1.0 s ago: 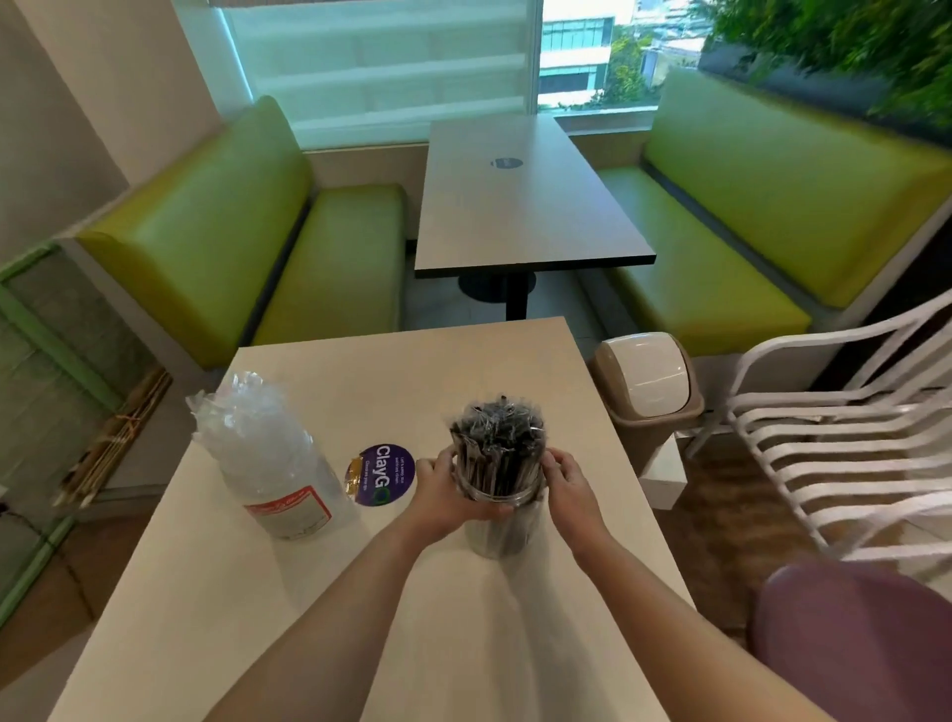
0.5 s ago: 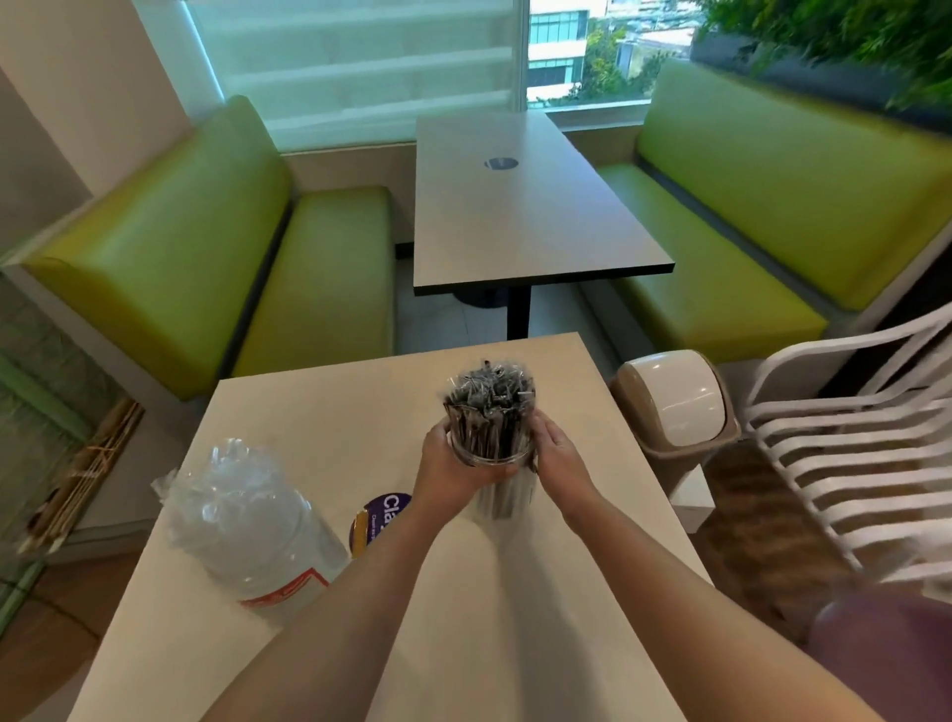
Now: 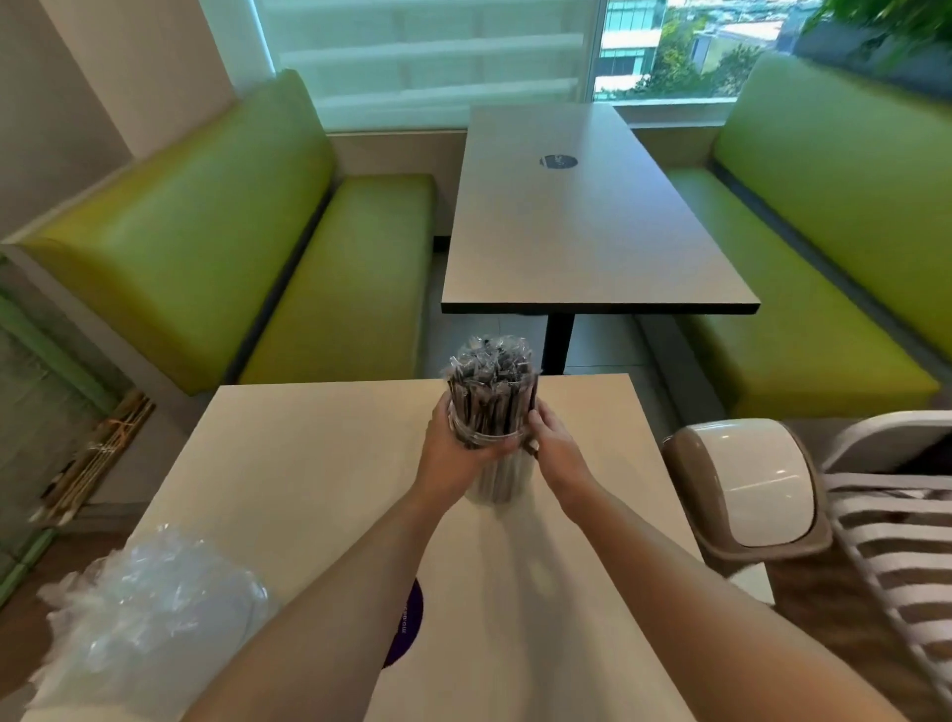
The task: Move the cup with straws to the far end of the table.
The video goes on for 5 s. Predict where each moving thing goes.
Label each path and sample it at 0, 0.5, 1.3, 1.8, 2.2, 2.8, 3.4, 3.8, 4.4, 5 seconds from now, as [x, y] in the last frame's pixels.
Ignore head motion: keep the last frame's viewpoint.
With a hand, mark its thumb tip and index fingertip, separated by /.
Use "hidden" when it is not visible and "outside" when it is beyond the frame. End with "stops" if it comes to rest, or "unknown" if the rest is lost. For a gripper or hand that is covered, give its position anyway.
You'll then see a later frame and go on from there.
clear jar of black straws: [492, 418] [493, 370] [495, 356] stops
red-labeled jar of clear straws: [156, 643] [156, 643] [156, 643] [156, 643] [156, 643] [156, 643] [156, 643] [156, 643] [156, 643] [189, 650]
left hand: [520, 448]/[478, 393] [515, 377]/[482, 339] [514, 363]/[488, 331] [518, 351]/[462, 335] [495, 382]/[474, 365] [418, 609]/[419, 584] outside outside outside/[66, 714] [151, 720]/[166, 565]
right hand: [529, 416]/[521, 398] [525, 357]/[526, 345] [528, 342]/[532, 333] [535, 341]/[541, 336] [531, 379]/[530, 371] [469, 607]/[469, 575] outside outside outside [162, 695]/[235, 636]

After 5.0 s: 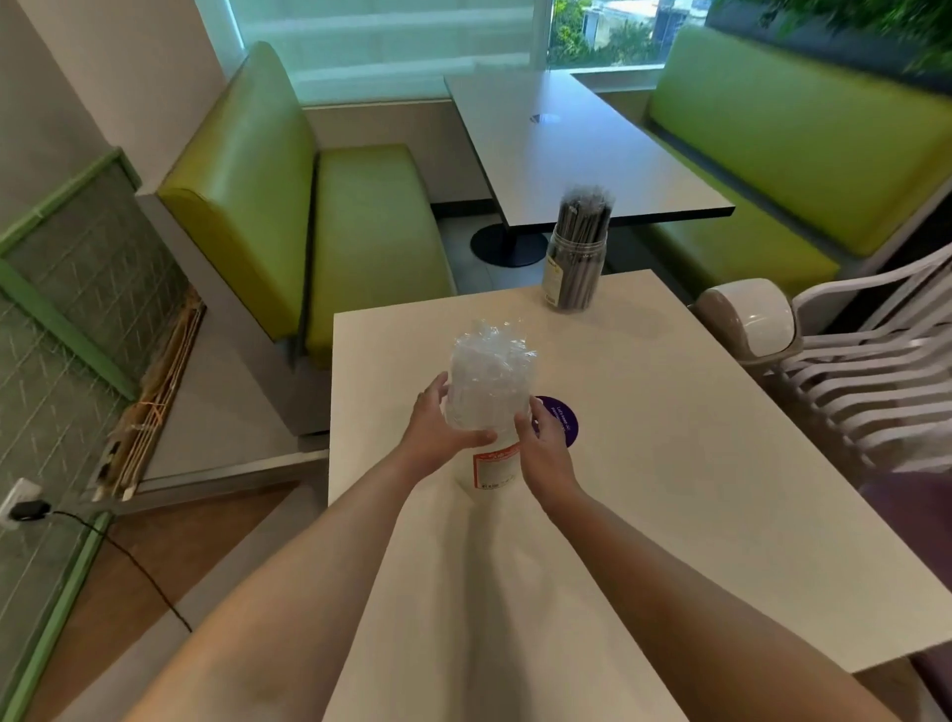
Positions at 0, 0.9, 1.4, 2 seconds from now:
red-labeled jar of clear straws: [489, 409] [478, 395] [463, 334] [457, 287]
left hand: [497, 434]/[447, 372] [500, 424]/[450, 374] [493, 352]/[440, 320] [472, 289]/[425, 271]
right hand: [516, 406]/[524, 391] [515, 380]/[507, 372] [500, 319]/[493, 318] [484, 279]/[480, 282]

